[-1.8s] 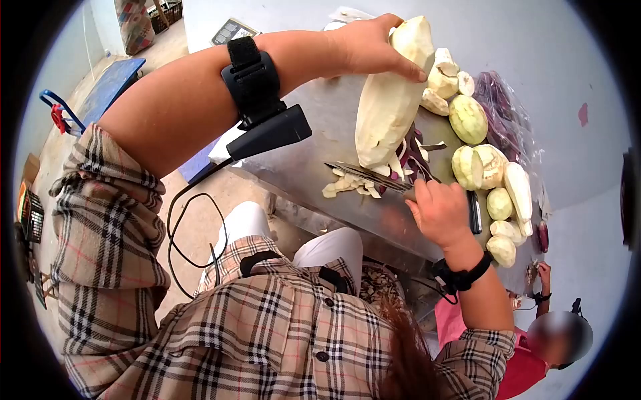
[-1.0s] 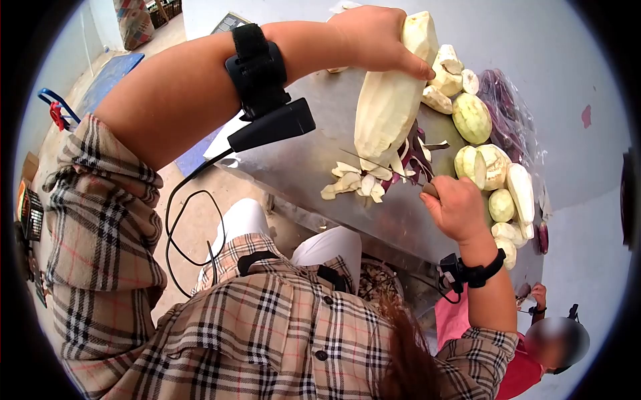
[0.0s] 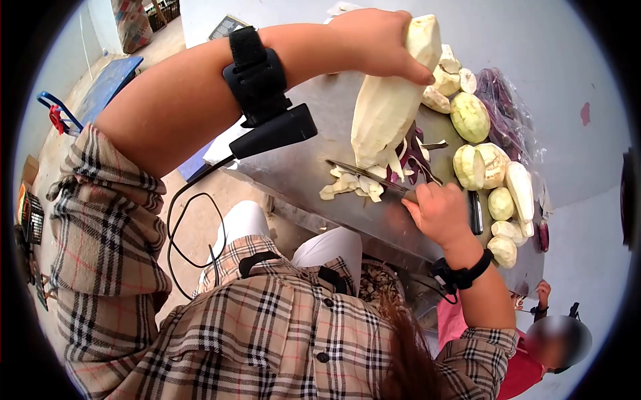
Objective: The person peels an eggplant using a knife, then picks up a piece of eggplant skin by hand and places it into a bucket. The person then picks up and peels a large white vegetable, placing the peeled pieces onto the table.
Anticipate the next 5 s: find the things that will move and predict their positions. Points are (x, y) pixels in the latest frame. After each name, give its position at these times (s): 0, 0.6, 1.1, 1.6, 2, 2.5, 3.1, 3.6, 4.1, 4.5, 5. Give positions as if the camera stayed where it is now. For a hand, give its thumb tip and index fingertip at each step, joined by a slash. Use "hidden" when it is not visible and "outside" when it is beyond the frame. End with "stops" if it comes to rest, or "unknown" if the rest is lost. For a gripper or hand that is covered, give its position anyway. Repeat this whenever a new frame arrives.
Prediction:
large peeled white eggplant: (393, 96) (385, 93) (390, 94) (394, 93) (362, 83) (329, 95) (329, 104) (326, 108) stops
wooden-handled knife: (391, 185) (419, 156) (421, 159) (399, 163) (401, 173) (415, 177) (457, 169) (458, 176) (470, 176) (463, 173) (433, 184)
left hand: (426, 85)/(395, 38) (410, 78)/(395, 39) (415, 75)/(408, 36) (419, 80)/(409, 36) (380, 58)/(370, 33) (306, 57)/(312, 56) (295, 68)/(307, 59) (278, 66)/(281, 50) (278, 60)/(279, 51) (334, 92)/(339, 66) (413, 152)/(437, 138)
right hand: (405, 204)/(423, 200) (438, 181)/(453, 179) (441, 182)/(461, 184) (420, 179)/(441, 179) (426, 192)/(428, 174) (439, 207)/(443, 180) (466, 202)/(471, 189) (466, 209)/(473, 196) (472, 209)/(479, 197) (467, 207)/(475, 194) (445, 218)/(454, 200)

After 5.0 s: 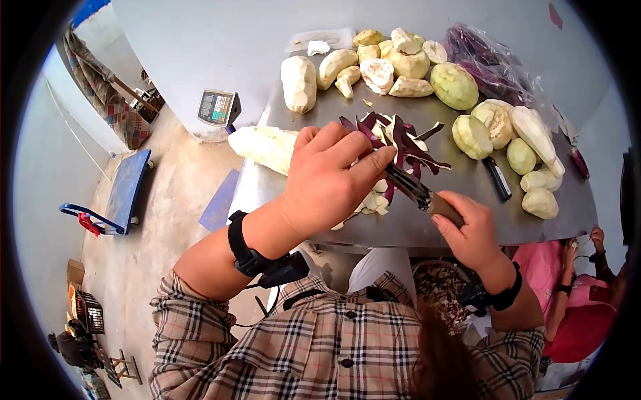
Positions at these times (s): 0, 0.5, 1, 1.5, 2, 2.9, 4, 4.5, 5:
large peeled white eggplant: (280, 151) (280, 151) (280, 151) (310, 162) (324, 149) (339, 186) (309, 147) (309, 117) (297, 126)
wooden-handled knife: (413, 189) (417, 193) (449, 190) (447, 191) (414, 183) (426, 172) (444, 157) (458, 167) (433, 175)
left hand: (374, 173)/(387, 153) (374, 172)/(386, 159) (349, 156)/(365, 119) (303, 182)/(331, 130) (339, 167)/(324, 113) (355, 214)/(343, 156) (313, 174)/(306, 116) (318, 141)/(309, 99) (292, 152)/(292, 107)
right hand: (435, 218)/(440, 196) (442, 225)/(445, 204) (467, 223)/(472, 207) (460, 222)/(465, 205) (425, 218)/(435, 197) (423, 209)/(438, 182) (450, 193)/(457, 174) (466, 188)/(474, 169) (450, 163)/(452, 146)

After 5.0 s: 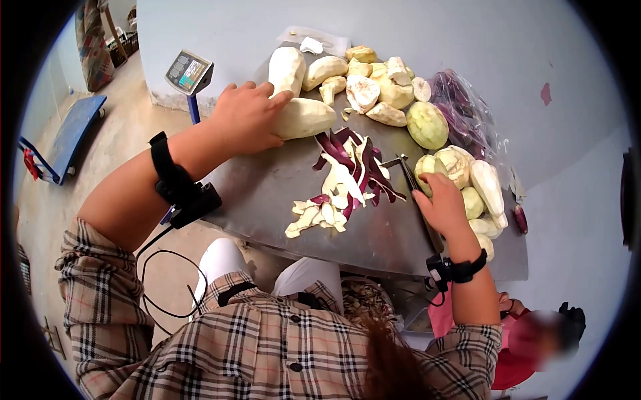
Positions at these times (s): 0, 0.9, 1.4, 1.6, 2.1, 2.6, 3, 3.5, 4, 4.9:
bunch of short white peel shavings: (316, 215) (316, 215) (316, 215) (316, 215) (316, 215) (316, 215) (316, 215) (309, 214) (307, 209) (340, 224)
narrow dark peel strip: (394, 162) (386, 150) (381, 143) (401, 157) (396, 163) (392, 156) (354, 191) hidden hidden hidden
left hand: (270, 143)/(286, 97) (260, 162)/(279, 117) (259, 160)/(277, 116) (259, 161)/(278, 116) (257, 157)/(277, 116) (255, 154)/(277, 115) (253, 151)/(276, 113) (261, 142)/(282, 112) (260, 137)/(273, 108) (262, 141)/(276, 110)
right hand: (416, 194)/(422, 179) (351, 127)/(339, 116) (379, 142)/(371, 138) (400, 157)/(392, 153) (396, 170)/(393, 163) (384, 159)/(385, 151) (335, 195)/(331, 186) (306, 251)/(285, 202) (288, 223)/(289, 199) (324, 232)/(321, 220)

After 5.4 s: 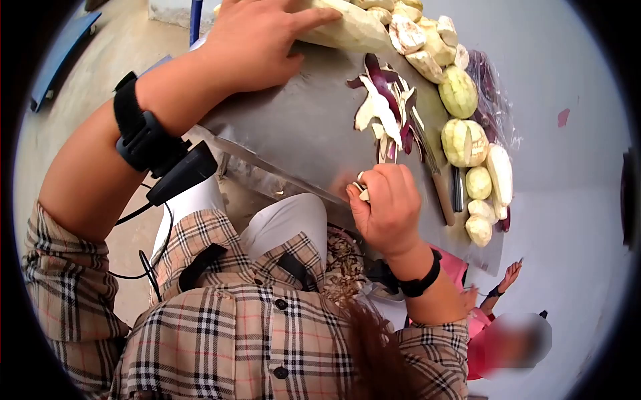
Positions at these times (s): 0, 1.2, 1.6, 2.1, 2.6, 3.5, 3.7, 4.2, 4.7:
wooden-handled knife: (435, 170) (435, 170) (435, 170) (435, 170) (435, 170) (435, 170) (435, 170) (435, 170) (454, 187)
bunch of short white peel shavings: (367, 188) (441, 280) (374, 286) (346, 324) hidden hidden hidden hidden hidden
curved purple peel strip: hidden hidden hidden hidden hidden (435, 152) (438, 153) (444, 157) (403, 142)
left hand: (291, 52)/(330, 12) (319, 72)/(356, 16) (306, 57)/(342, 13) (301, 49)/outside (305, 47)/outside (287, 59)/(332, 12) (301, 61)/(344, 14) (303, 39)/(358, 8) (301, 51)/(339, 14)
right hand: (349, 188)/(363, 178) (443, 279)/(434, 279) (378, 270)/(375, 277) (352, 314)/(351, 318) (357, 310)/(356, 312) (417, 244)/(424, 237) (415, 186)/(427, 165) (444, 160)/(452, 158) (450, 197)/(456, 197)

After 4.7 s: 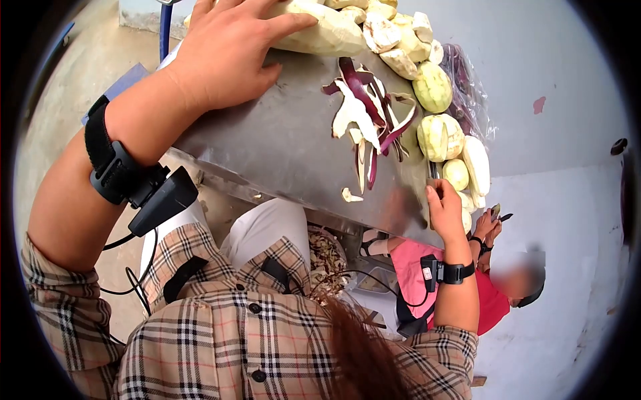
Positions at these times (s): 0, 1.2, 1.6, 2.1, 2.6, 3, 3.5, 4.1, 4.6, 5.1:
bunch of long purple peels: (363, 112) (363, 112) (363, 112) (366, 111) (379, 116) (393, 119) (407, 110) (485, 143) (414, 269) (354, 290)
curved purple peel strip: (400, 126) (400, 126) (400, 126) (400, 126) (390, 148) (398, 151) (406, 154) (446, 185) hidden hidden
left hand: (260, 63)/(296, 21) (262, 64)/(299, 21) (265, 67)/(300, 26) (274, 56)/(309, 19) (279, 59)/(313, 21) (281, 57)/(314, 18) (268, 61)/(292, 30) (279, 69)/(319, 24) (283, 70)/(320, 23) (276, 52)/(308, 3)
right hand: (426, 188)/(432, 187) (420, 181)/(430, 179) (399, 132)/(406, 125) (356, 79)/(384, 74) (367, 104)/(391, 74) (385, 115)/(396, 94) (402, 110)/(400, 104) (477, 128)/(473, 118) (406, 288)/(401, 268) (350, 297)/(347, 293)

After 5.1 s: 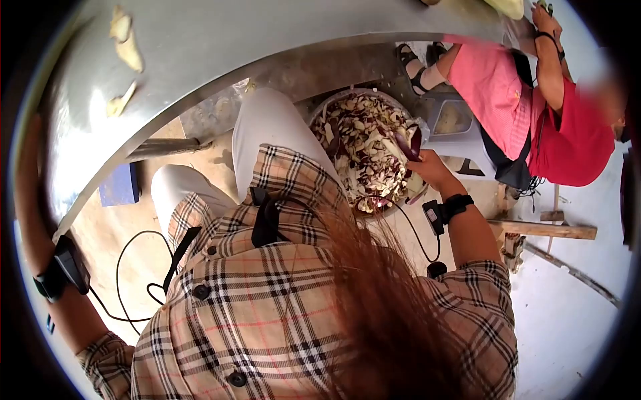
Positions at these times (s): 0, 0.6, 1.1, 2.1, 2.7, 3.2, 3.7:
right hand: (406, 165)/(403, 159) (428, 185)/(430, 192) (440, 147)/(439, 150) unknown

